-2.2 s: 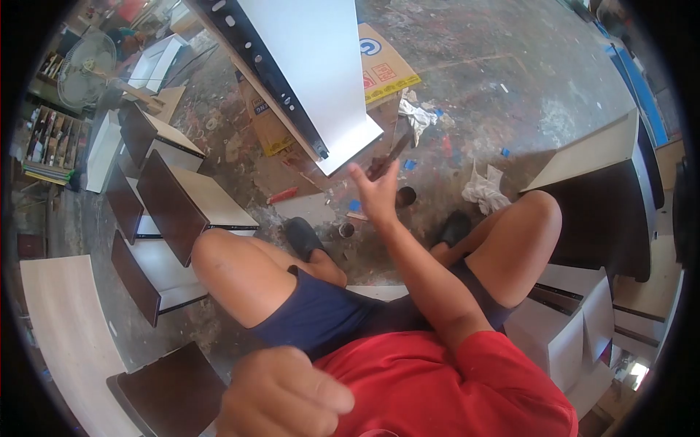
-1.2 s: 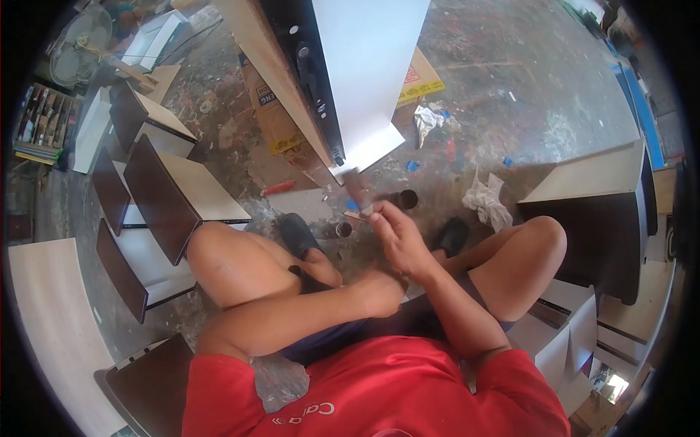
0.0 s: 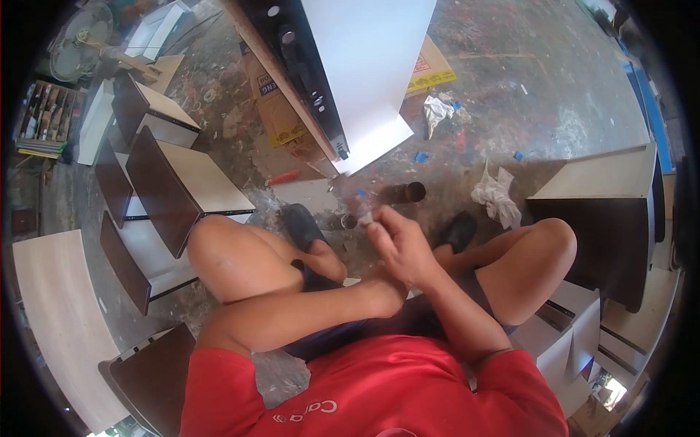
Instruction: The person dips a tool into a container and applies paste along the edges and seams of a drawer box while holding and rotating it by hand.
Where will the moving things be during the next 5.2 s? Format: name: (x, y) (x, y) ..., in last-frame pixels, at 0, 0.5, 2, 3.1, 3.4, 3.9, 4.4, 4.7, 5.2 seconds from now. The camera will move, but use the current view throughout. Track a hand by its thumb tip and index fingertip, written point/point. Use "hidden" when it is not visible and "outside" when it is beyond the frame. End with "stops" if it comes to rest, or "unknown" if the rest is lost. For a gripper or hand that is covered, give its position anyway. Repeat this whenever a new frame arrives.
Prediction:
metal putty knife: (361, 210) (400, 177) (409, 162) (342, 214) (424, 160) (414, 170) (384, 185) (423, 171) (433, 155)
right hand: (375, 226)/(374, 221) (417, 195)/(415, 189) (422, 188)/(413, 194) (374, 230)/(376, 222) (429, 186)/(429, 183) (421, 193)/(421, 189) (412, 203)/(414, 196) (431, 192)/(432, 189) (444, 179)/(437, 187)

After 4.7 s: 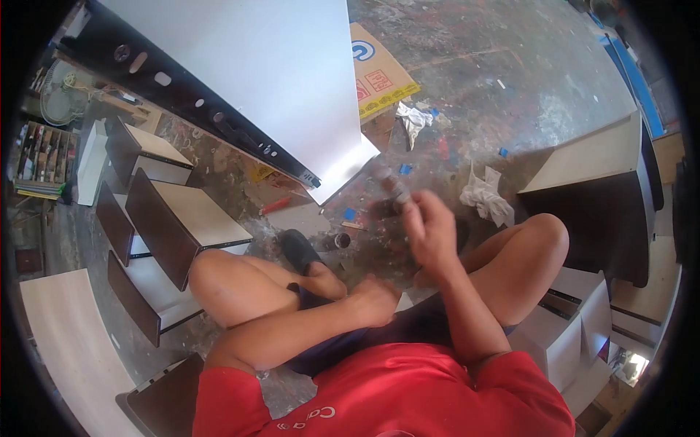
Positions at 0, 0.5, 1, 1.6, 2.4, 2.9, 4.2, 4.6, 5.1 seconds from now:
metal putty knife: (394, 187) (401, 170) (352, 214) (365, 199) (349, 217) (327, 233) (362, 201) (357, 209) (380, 188)
right hand: (404, 206)/(405, 202) (415, 192)/(411, 200) (374, 226)/(372, 230) (376, 224)/(374, 228) (360, 242)/(361, 242) (350, 253)/(355, 251) (367, 233)/(370, 228) (363, 239)/(367, 235) (395, 211)/(393, 207)

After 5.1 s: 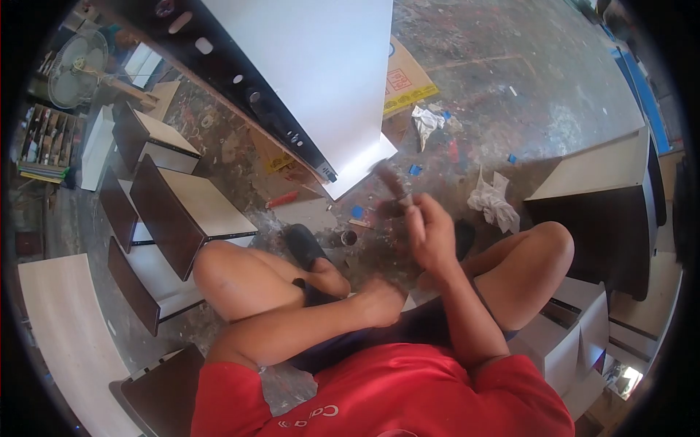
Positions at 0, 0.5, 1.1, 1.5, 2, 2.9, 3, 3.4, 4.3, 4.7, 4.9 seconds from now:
white drawer box with black slide rail: (295, 71) (295, 71) (295, 71) (295, 71) (295, 71) (225, 19) outside outside (274, 42) (242, 48) (242, 48)
metal putty knife: (395, 187) (411, 185) (413, 174) (432, 160) (423, 170) (434, 164) (431, 164) (442, 166) (421, 201) (420, 211) (419, 210)
left hand: (396, 316)/(393, 299) (397, 318)/(395, 299) (398, 320)/(396, 302) (432, 367)/(443, 339) unknown
right hand: (409, 210)/(407, 206) (421, 211)/(420, 206) (428, 200)/(427, 195) (439, 187)/(430, 192) (427, 189)/(411, 199) (434, 184)/(421, 193) (431, 185)/(419, 195) (440, 184)/(427, 192) (431, 208)/(437, 203) (428, 212)/(431, 212) (424, 212)/(429, 211)

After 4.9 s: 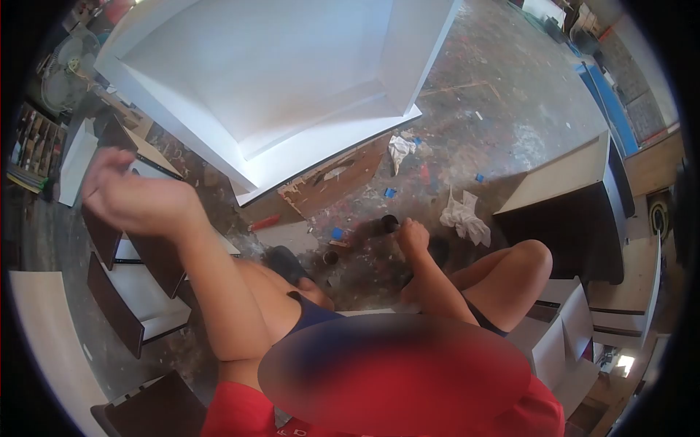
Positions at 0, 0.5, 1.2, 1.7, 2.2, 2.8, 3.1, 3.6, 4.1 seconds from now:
white drawer box with black slide rail: (284, 74) (269, 79) (283, 81) (280, 86) (275, 84) (273, 83) (272, 84) (270, 85) (267, 100)
metal putty knife: (397, 227) (396, 235) (393, 250) (392, 246) (394, 242) (396, 242) (395, 245) (396, 243) (332, 225)
left hand: (103, 175)/(107, 150) (137, 150)/(156, 95) (158, 132)/(163, 103) (161, 128)/(163, 103) (161, 127)/(164, 101) (163, 125)/(165, 99) (163, 124)/(166, 98) (164, 123)/(167, 97) (169, 123)/(162, 92)
right hand: (402, 229)/(406, 227) (402, 244)/(408, 241) (395, 262)/(400, 258) (393, 258)/(393, 257) (397, 254)/(400, 255) (395, 255)/(399, 256) (395, 256)/(402, 256) (395, 260)/(402, 256) (341, 236)/(342, 232)

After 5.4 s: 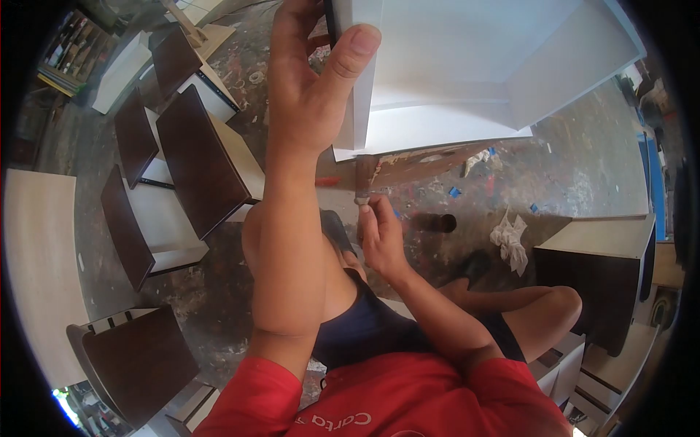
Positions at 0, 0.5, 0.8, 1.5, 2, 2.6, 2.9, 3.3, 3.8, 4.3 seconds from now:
white drawer box with black slide rail: (459, 60) (466, 59) (468, 60) (469, 52) (457, 44) (456, 38) (459, 34) (457, 30) stops
metal putty knife: (363, 184) (343, 187) (369, 180) (457, 162) (497, 161) (503, 159) (526, 155) (531, 156) (532, 158) (535, 163)
left hand: (368, 17)/outside (350, 34)/outside (351, 33)/outside (395, 43)/outside (381, 41)/outside (360, 40)/(318, 13) (358, 40)/(318, 13) (353, 41)/(314, 17) stops
right hand: (361, 209)/(358, 207) (349, 213)/(350, 210) (380, 206)/(378, 204) (463, 186)/(458, 184) (498, 182)/(494, 180) (515, 179)/(511, 178) (530, 177)/(524, 177) (536, 177)/(530, 176) (541, 177)/(536, 178) (536, 177)/(525, 175)

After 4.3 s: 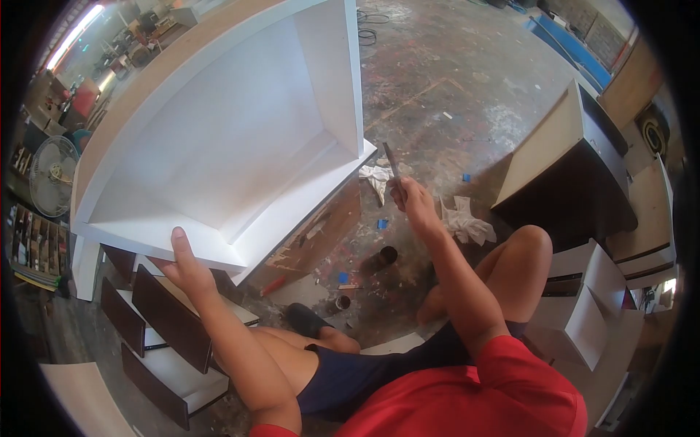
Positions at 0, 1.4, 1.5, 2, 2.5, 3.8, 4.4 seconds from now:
white drawer box with black slide rail: (232, 144) (228, 144) (229, 145) (227, 145) (226, 156) (216, 182) (215, 190)
metal putty knife: (394, 169) (366, 185) (349, 207) (327, 229) (307, 253) (267, 286) (264, 286)
left hand: (172, 231)/(150, 223) (173, 229)/(149, 222) (174, 230)/(149, 222) (175, 228)/(147, 221) (178, 228)/(143, 222) (180, 228)/(137, 217) (182, 228)/(136, 215)
right hand: (403, 180)/(392, 187) (373, 205)/(367, 209) (363, 219)/(357, 223) (342, 243)/(341, 247) (321, 264)/(319, 266) (281, 303)/(282, 302) (272, 310)/(277, 310)

